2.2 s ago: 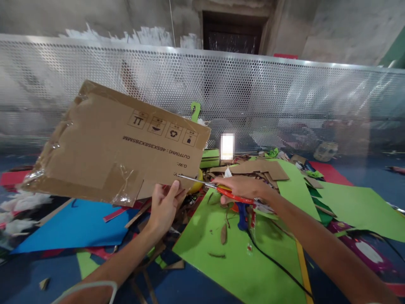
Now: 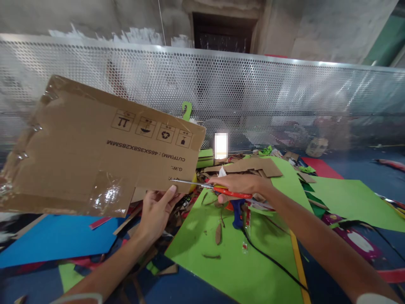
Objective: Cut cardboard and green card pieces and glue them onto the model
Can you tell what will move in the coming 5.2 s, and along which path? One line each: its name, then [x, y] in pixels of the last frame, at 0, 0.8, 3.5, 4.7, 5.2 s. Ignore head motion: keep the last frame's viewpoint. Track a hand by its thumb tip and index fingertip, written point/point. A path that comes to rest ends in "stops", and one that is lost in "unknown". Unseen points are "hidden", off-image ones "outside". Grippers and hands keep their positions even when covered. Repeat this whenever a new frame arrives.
right hand: [215, 201]/[210, 190] [213, 202]/[209, 194] [208, 195]/[207, 192] [202, 197]/[207, 193] [201, 197]/[209, 195]

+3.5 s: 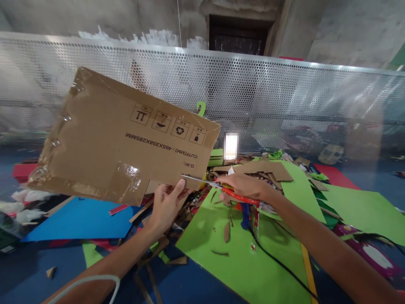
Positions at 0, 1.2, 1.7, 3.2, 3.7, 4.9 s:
large printed cardboard sheet: [127, 141] [129, 139] [133, 141] [133, 142] [138, 144] [136, 140]
red-handled scissors: [224, 189] [222, 189] [222, 189] [219, 190] [219, 188] [216, 191]
right hand: [218, 194]/[217, 191] [213, 195]/[217, 192] [212, 195]/[219, 194] [211, 197]/[216, 194] [210, 196]/[218, 195] [205, 200]/[215, 185]

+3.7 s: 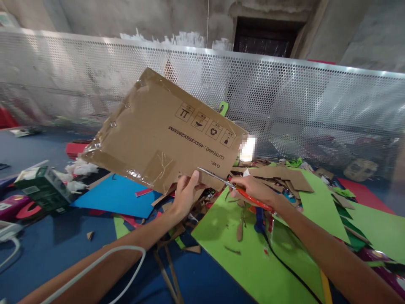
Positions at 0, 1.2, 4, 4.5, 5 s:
left hand: [200, 171]/[202, 174] [202, 173]/[201, 182] unknown
right hand: [227, 194]/[233, 194] [221, 197]/[231, 184] [221, 196]/[234, 193] stops

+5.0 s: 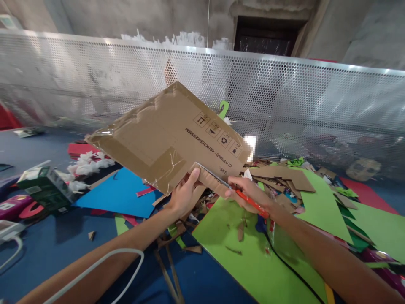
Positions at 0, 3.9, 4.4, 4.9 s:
large printed cardboard sheet: [173, 140] hidden [181, 165] hidden
red-handled scissors: [235, 191] [251, 177] [248, 177] hidden
right hand: [221, 193]/[235, 194] [248, 178]/[242, 179] [241, 180]/[234, 179] unknown

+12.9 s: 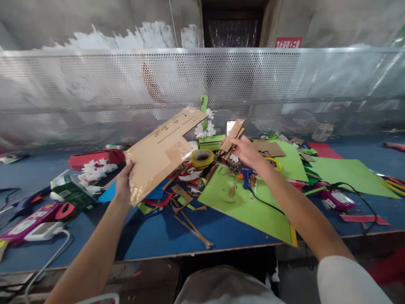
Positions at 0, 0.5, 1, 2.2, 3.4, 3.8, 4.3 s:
large printed cardboard sheet: hidden [156, 153] hidden [164, 155] [172, 166] [170, 164] [167, 166]
small cardboard piece: [232, 136] [222, 137] [201, 155] [221, 164] [208, 174] stops
right hand: [229, 140]/[229, 136] [214, 138]/[217, 141] [194, 163]/[196, 164] [214, 160]/[217, 157] [223, 166]/[221, 158] [225, 168]/[221, 159] [230, 171]/[215, 164]

